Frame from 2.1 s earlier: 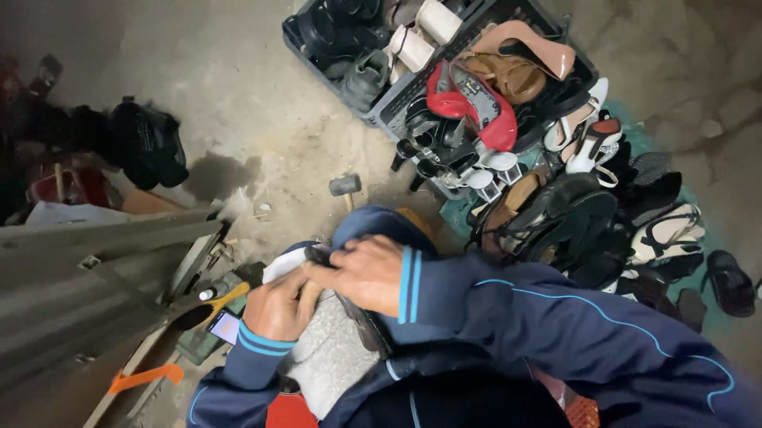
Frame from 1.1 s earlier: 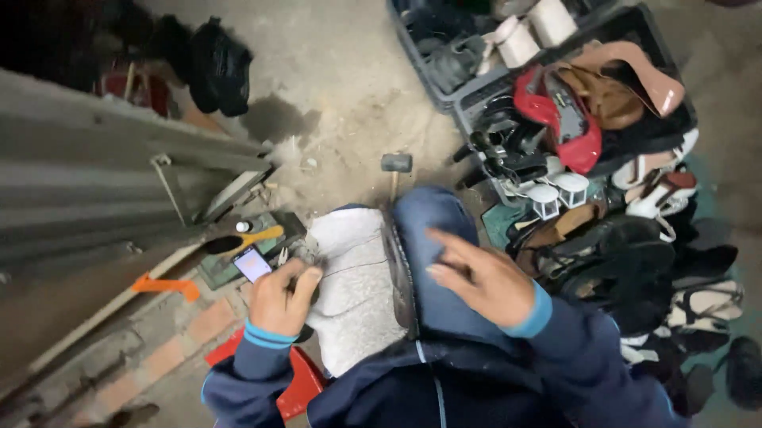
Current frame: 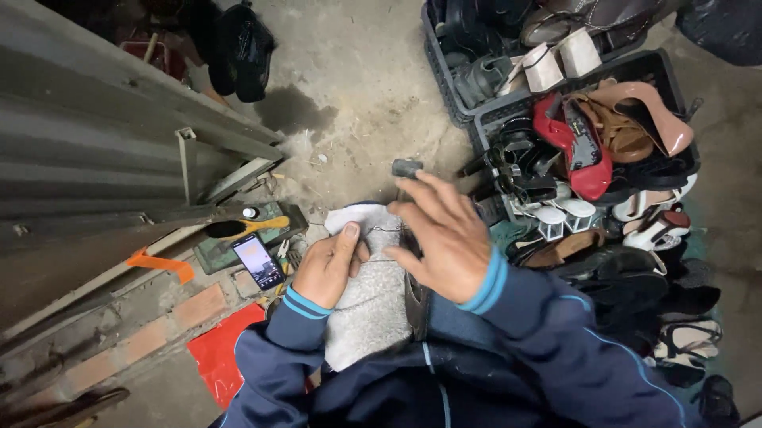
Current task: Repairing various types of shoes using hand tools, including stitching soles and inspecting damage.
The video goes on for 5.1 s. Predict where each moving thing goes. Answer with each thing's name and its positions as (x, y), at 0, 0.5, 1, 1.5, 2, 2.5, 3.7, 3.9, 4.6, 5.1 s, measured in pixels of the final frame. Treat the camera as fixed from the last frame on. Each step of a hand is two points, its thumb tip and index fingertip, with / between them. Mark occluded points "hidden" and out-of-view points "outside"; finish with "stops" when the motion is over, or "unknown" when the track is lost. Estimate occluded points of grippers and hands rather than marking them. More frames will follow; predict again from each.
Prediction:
brown leather Nike sandal: (416, 297) (417, 278) (432, 277) (445, 273) (449, 274) (440, 267) (435, 258) (442, 258) (444, 249) (451, 263)
stitching awl: hidden (340, 243) (372, 242) (402, 242) (431, 242) hidden hidden hidden hidden (445, 260)
dark stitching thread: (381, 244) (373, 230) (367, 240) (360, 250) (354, 260) (374, 281) (341, 272) (344, 277) (366, 268) (365, 271)
left hand: (351, 224)/(368, 260) (380, 240)/(360, 202) (387, 273)/(391, 247) (400, 240)/(411, 225) (430, 243)/(437, 233) (299, 320)/(295, 334) (440, 274)/(451, 258) (453, 277)/(462, 255) (458, 272)/(471, 248) (446, 281)/(445, 244)
right hand: (392, 250)/(393, 212) (397, 219)/(399, 223) (422, 230)/(415, 205) (469, 231)/(445, 207) (471, 229)/(447, 205) (457, 247)/(466, 219) (516, 226)/(512, 251) (571, 229)/(554, 257) (471, 280)/(504, 299) (473, 268)/(492, 287)

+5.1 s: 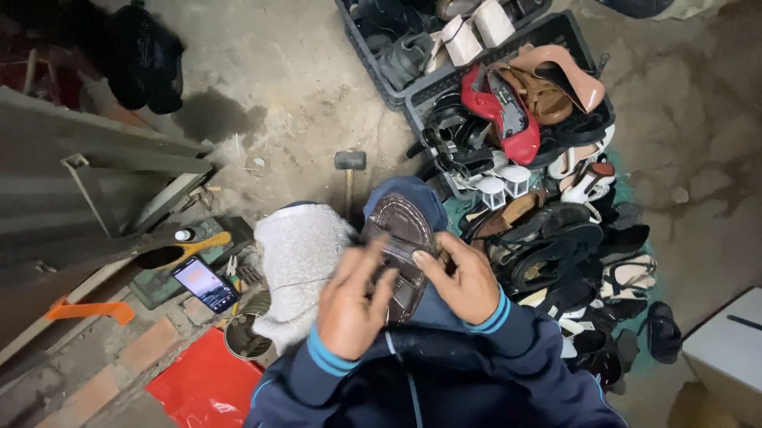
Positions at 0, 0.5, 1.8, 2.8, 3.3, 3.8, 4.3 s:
brown leather Nike sandal: (398, 252) (400, 251) (395, 251) (372, 242) (367, 223) (354, 220) (370, 277)
stitching awl: (388, 252) (404, 235) (393, 235) hidden hidden hidden (364, 226)
left hand: (392, 273)/(386, 236) (393, 268)/(403, 238) (383, 267)/(393, 236) (347, 248)/(365, 217) (349, 212)/(368, 190) (347, 190)/(349, 184) (354, 237)/(340, 250)
right hand: (419, 254)/(441, 268) (423, 246)/(441, 260) (412, 252)/(428, 253) (374, 253)/(391, 247) unknown

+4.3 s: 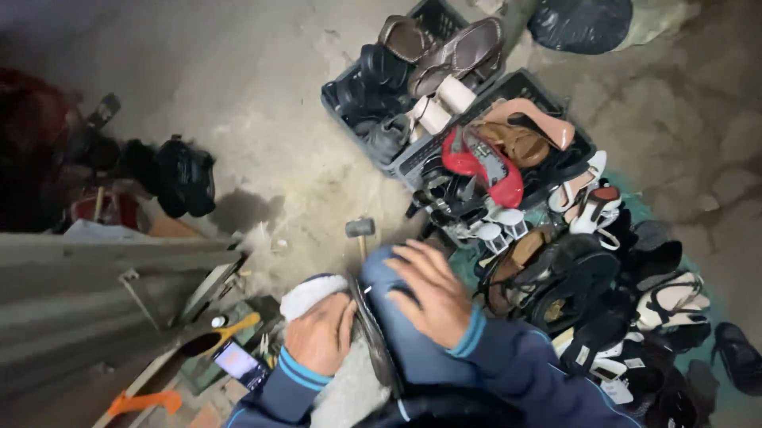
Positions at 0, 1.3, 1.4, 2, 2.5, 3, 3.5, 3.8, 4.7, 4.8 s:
brown leather Nike sandal: (375, 339) (374, 339) (375, 341) (378, 340) (375, 331) (375, 331) (375, 331) (375, 331) (387, 320) (389, 318)
stitching awl: (361, 292) (340, 312) (340, 315) (340, 310) (296, 340) (309, 355) (311, 353) (324, 341) (342, 352) (347, 349)
dark stitching thread: hidden hidden hidden (344, 341) (329, 344) (314, 333) (321, 330) (387, 305) (277, 360) (279, 358)
left hand: (352, 304)/(343, 317) (353, 312)/(336, 318) (352, 312)/(334, 325) (355, 309)/(344, 309) (321, 337)/(296, 347) (325, 352)/(309, 372) (325, 345)/(321, 368) (338, 336)/(329, 357) (366, 344)/(368, 340) (365, 343)/(367, 348)
right hand: (394, 289)/(392, 268) (374, 303)/(335, 296) (371, 304)/(337, 298) (385, 315)/(348, 295) (392, 316)/(360, 291) (409, 327)/(410, 331) (387, 323)/(389, 318) (443, 320)/(466, 339) (395, 303)/(396, 279) (398, 302)/(398, 284)

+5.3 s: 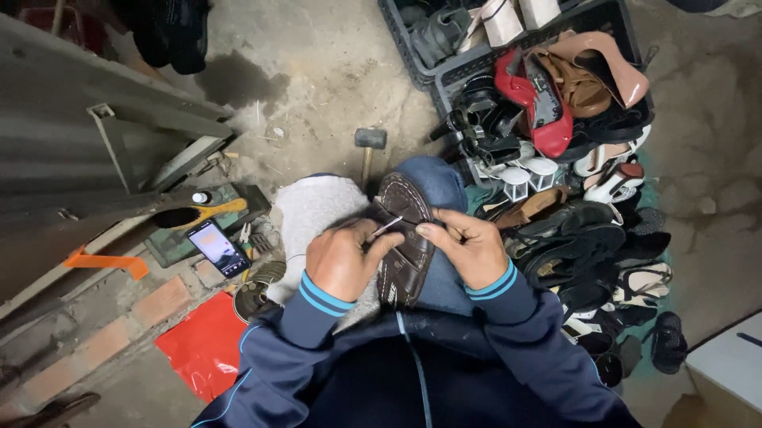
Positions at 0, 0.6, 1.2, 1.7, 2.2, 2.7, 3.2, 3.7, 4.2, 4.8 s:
stitching awl: (381, 229) (388, 223) (340, 298) (138, 312) (375, 246) (379, 258) (381, 258) hidden hidden (379, 232)
dark stitching thread: (295, 256) hidden hidden (318, 246) (306, 249) (312, 253) (312, 243) (318, 245) stops
left hand: (395, 236)/(373, 244) (403, 236)/(381, 226) (370, 297)/(369, 300) (154, 309)/(140, 327) (380, 242)/(389, 232) (402, 254)/(410, 233) (405, 244)/(412, 232) (414, 253)/(421, 237) (416, 250)/(425, 231) (372, 261)/(374, 236)
right hand: (423, 229)/(427, 215) (427, 245)/(434, 225) (431, 244)/(440, 225) (428, 246)/(441, 227) (479, 229)/(495, 243) (506, 233)/(512, 229) (479, 205)/(478, 233) (467, 228)/(474, 231) (435, 258)/(461, 260) (434, 243)/(453, 248)

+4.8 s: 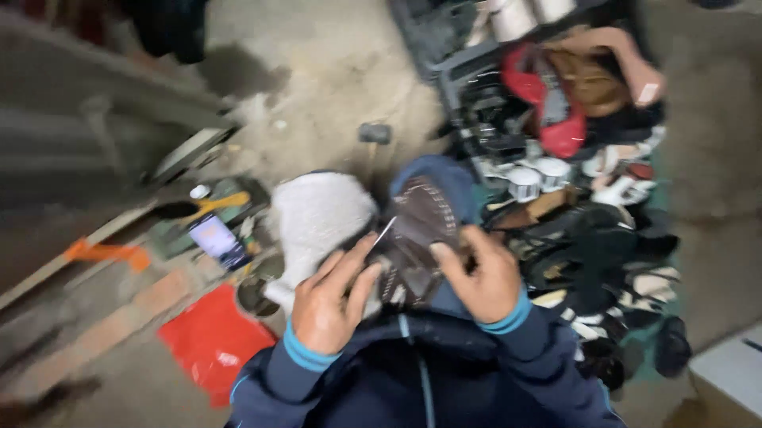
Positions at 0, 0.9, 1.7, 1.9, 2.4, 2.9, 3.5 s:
brown leather Nike sandal: (417, 241) (445, 236) (448, 232) (447, 233) (450, 233) (371, 241) (371, 241)
stitching awl: (381, 235) (238, 316) hidden hidden hidden hidden hidden
metal tin can of tools: (258, 289) (258, 289) (258, 289) (258, 289) (262, 298) (248, 327) hidden
left hand: (373, 265)/(376, 240) (246, 323)/(245, 326) (284, 312)/(274, 313) (281, 314)/(270, 313) (272, 318)/(262, 313) (236, 317)/(234, 312) (244, 284)/(245, 276)
right hand: (438, 246)/(457, 252) (461, 243)/(471, 246) (478, 234)/(489, 254) (478, 233)/(491, 260) (478, 234)/(493, 259) (602, 270)/(596, 273) (483, 309)/(485, 314)

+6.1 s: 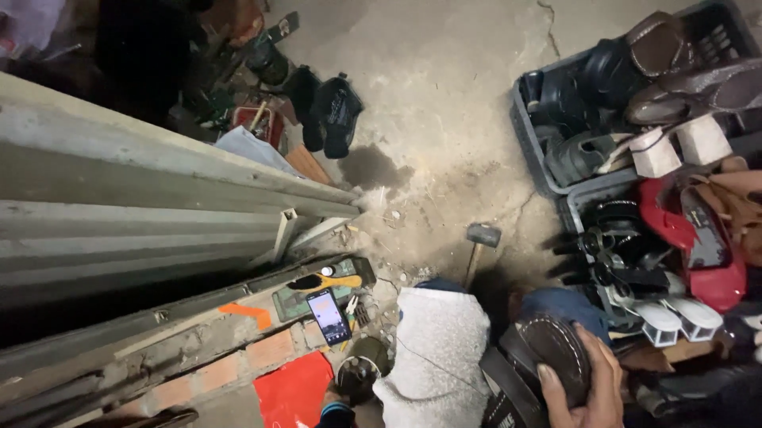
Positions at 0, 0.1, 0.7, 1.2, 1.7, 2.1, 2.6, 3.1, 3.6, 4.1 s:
brown leather Nike sandal: (536, 374) (533, 380) (541, 414) (573, 420) stops
metal tin can of tools: hidden (363, 371) (347, 347) (419, 346) (412, 349) (418, 363) (413, 355) (415, 352) stops
right hand: (545, 368)/(579, 334) (546, 370)/(579, 333) (585, 409)/(617, 377) outside outside outside/(464, 403) outside/(412, 393) (420, 339)/(419, 327) (409, 306)/(414, 303) (456, 301)/(459, 294)

